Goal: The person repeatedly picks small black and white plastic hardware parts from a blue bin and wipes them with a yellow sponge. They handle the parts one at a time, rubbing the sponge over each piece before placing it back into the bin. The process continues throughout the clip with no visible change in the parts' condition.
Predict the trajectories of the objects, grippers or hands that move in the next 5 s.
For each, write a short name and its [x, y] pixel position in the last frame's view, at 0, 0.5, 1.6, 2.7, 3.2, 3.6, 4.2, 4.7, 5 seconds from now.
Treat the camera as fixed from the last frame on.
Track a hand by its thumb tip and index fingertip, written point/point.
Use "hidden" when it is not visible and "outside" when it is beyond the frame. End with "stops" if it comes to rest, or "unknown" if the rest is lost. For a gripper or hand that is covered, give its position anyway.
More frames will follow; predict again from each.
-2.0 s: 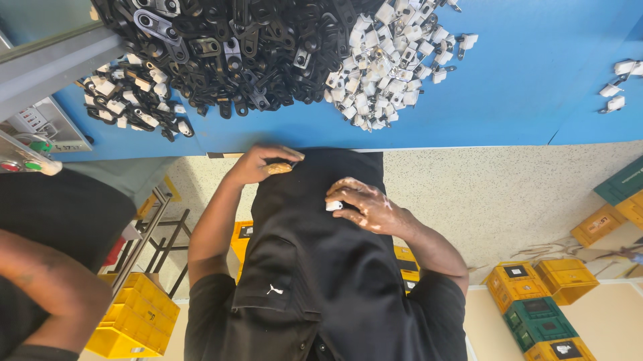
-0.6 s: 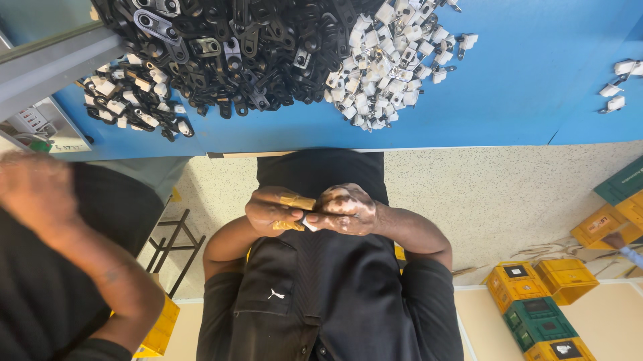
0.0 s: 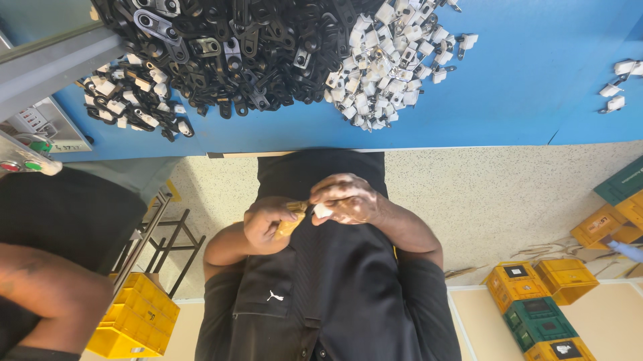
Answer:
white plastic clip with metal tab: [321, 211] [319, 221] [297, 221] hidden hidden hidden hidden hidden hidden
black oblong link plate: [308, 211] [300, 207] [289, 209] hidden hidden hidden hidden hidden hidden
black oblong link plate: [201, 107] [201, 107] [201, 107] [233, 140] [260, 159] [286, 178] [295, 178] [295, 191] [296, 202]
white plastic clip with metal tab: hidden hidden hidden hidden hidden [295, 163] [306, 171] [303, 192] [301, 206]
left hand: [301, 216]/[292, 208] [291, 224]/[281, 201] [281, 217]/[274, 203] [233, 141]/[219, 135] [288, 182]/[293, 157] [288, 186]/[281, 171] [291, 183]/[289, 168] [294, 197]/[298, 189] [294, 207]/[295, 204]
right hand: [315, 223]/[327, 207] [302, 225]/[301, 214] [297, 213]/[308, 213] [344, 115]/[347, 106] [294, 181]/[301, 166] [290, 172]/[299, 159] [306, 175]/[305, 168] [313, 210]/[305, 203] [295, 205]/[303, 198]

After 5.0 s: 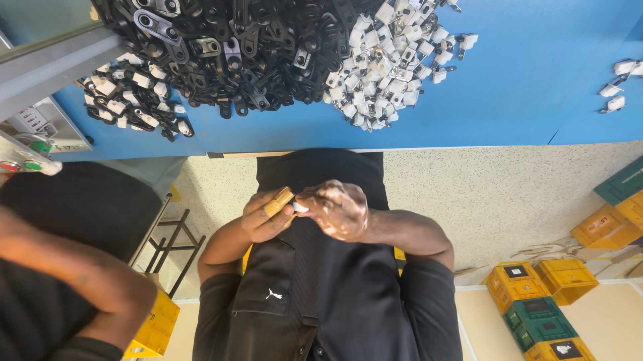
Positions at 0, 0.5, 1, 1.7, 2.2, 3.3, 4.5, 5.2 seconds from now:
black oblong link plate: [294, 202] [289, 212] [295, 210] [303, 207] [289, 198] [256, 152] hidden hidden
white plastic clip with metal tab: [300, 207] [303, 218] [307, 214] hidden hidden [264, 157] hidden hidden
black oblong link plate: [226, 108] [226, 108] [226, 108] [226, 108] [226, 108] [226, 108] hidden [286, 204]
left hand: [294, 207]/[294, 204] [289, 224]/[286, 195] [296, 213]/[288, 190] [293, 216]/[283, 207] [288, 215]/[275, 202] [246, 157]/[239, 152] [269, 136]/[262, 127] [288, 199]/[288, 187]
right hand: [295, 205]/[303, 198] [304, 212]/[312, 211] [305, 213]/[307, 204] [310, 218]/[315, 211] [296, 209]/[307, 204] [292, 170]/[293, 157] [329, 182]/[321, 169] [304, 209]/[295, 202]

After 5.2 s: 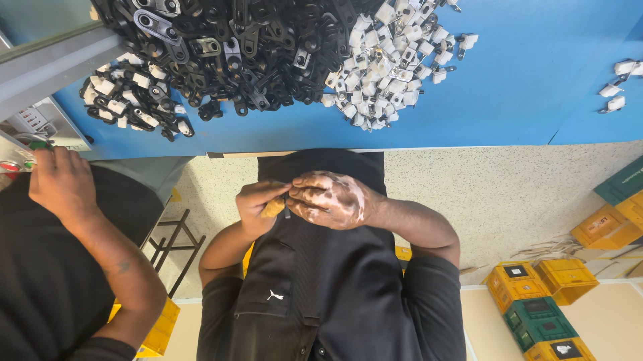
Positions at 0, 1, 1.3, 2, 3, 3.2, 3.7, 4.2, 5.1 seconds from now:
black oblong link plate: [286, 204] [293, 206] [294, 206] [287, 205] [286, 196] [248, 149] [225, 157] [255, 182] hidden
white plastic clip with metal tab: hidden [303, 210] [308, 211] [293, 207] [293, 204] [249, 158] [225, 169] [261, 185] hidden
left hand: [288, 198]/[288, 186] [289, 224]/[280, 192] [285, 211]/[276, 194] [279, 221]/[268, 216] [287, 209]/[285, 185] [245, 146]/[241, 141] [213, 177]/[214, 157] [250, 197]/[248, 183] [137, 133]/[119, 126]
right hand: [304, 208]/[295, 202] [305, 206]/[302, 197] [298, 217]/[302, 206] [290, 215]/[300, 206] [288, 206]/[295, 194] [291, 161]/[295, 153] [327, 126]/[330, 116] [265, 195]/[258, 172] [330, 120]/[332, 99]

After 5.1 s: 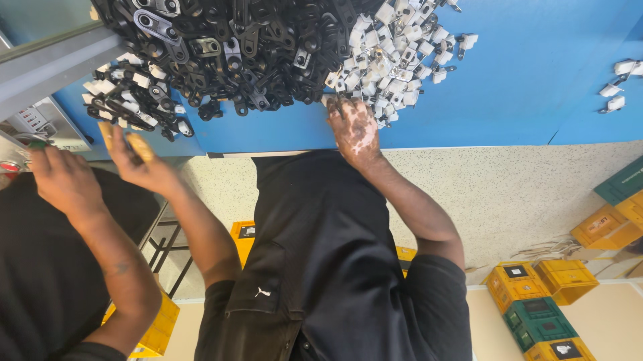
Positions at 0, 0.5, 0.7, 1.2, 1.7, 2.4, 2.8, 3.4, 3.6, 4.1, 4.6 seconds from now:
black oblong link plate: [209, 110] [236, 129] [246, 138] [273, 165] [285, 192] [290, 195] [293, 196] [285, 198] hidden hidden hidden
white plastic clip with metal tab: [328, 100] [323, 116] [329, 140] [306, 162] [303, 179] [299, 201] [306, 205] [300, 208] [297, 209] stops
left hand: [136, 133]/[118, 126] [246, 128]/[241, 125] [264, 141]/[258, 134] [270, 161]/[269, 151] [286, 195]/[286, 184] [297, 196]/[287, 175] [287, 210]/[282, 194] [277, 218]/[263, 197] [284, 205]/[266, 185] [280, 203]/[275, 184] [290, 203]/[277, 187]
right hand: [329, 119]/[330, 98] [333, 122]/[329, 108] [326, 144]/[332, 135] [306, 168]/[307, 157] [304, 204]/[291, 198] [296, 211]/[320, 200] [300, 214]/[298, 196] [293, 214]/[291, 201] [297, 213]/[305, 211] [291, 212]/[306, 202] [291, 216]/[302, 206]

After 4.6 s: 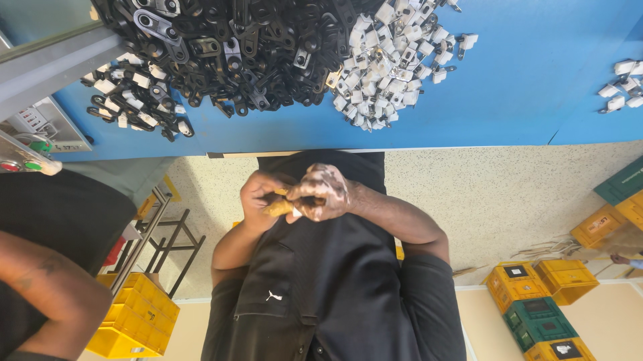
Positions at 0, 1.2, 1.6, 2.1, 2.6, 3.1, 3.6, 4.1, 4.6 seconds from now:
black oblong link plate: [226, 108] [221, 108] [234, 119] [252, 136] [283, 192] [292, 193] [301, 197] [304, 202] hidden
white plastic clip with metal tab: [340, 102] hidden hidden [329, 172] [315, 184] [299, 197] [312, 199] [317, 207] [300, 220]
black oblong link plate: [241, 106] [241, 106] [243, 112] [245, 120] [247, 138] stops
left hand: [290, 203]/[277, 187] [232, 115]/[225, 113] [254, 131]/[255, 121] [250, 141]/[245, 129] [285, 181]/[291, 180] [293, 198]/[290, 194] [288, 205]/[281, 190] [294, 210]/[282, 196] [293, 219]/[279, 198]
right hand: [291, 216]/[302, 206] [342, 114]/[337, 95] [331, 205]/[324, 198] [330, 180]/[326, 168] [307, 203]/[305, 200] [297, 200]/[309, 195] [304, 205]/[315, 192] [303, 213]/[313, 199] [299, 212]/[300, 205]

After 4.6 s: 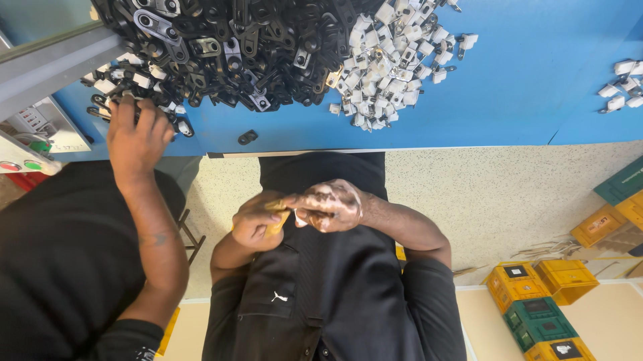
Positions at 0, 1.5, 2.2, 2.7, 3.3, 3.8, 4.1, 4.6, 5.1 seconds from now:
white plastic clip with metal tab: [300, 220] [277, 189] hidden hidden hidden hidden hidden hidden hidden
black oblong link plate: [247, 137] [247, 137] [252, 152] [256, 162] [291, 188] [297, 203] [296, 190] [298, 199] [300, 207]
white plastic clip with metal tab: [336, 108] [336, 108] hidden hidden [313, 190] [308, 194] [304, 196] [311, 205] [316, 216]
left hand: [294, 218]/[279, 198] [273, 174]/[266, 171] [253, 137]/[249, 128] [245, 160]/[243, 148] [279, 189]/[288, 175] [299, 199]/[301, 187] [298, 197]/[296, 198] [302, 208]/[295, 181] [300, 218]/[287, 194]
right hand: [300, 212]/[301, 205] [288, 184]/[293, 184] [337, 120]/[330, 107] [325, 140]/[325, 137] [316, 193]/[316, 181] [312, 206]/[304, 199] [303, 195]/[309, 189] [310, 208]/[311, 193] [306, 228]/[307, 209]

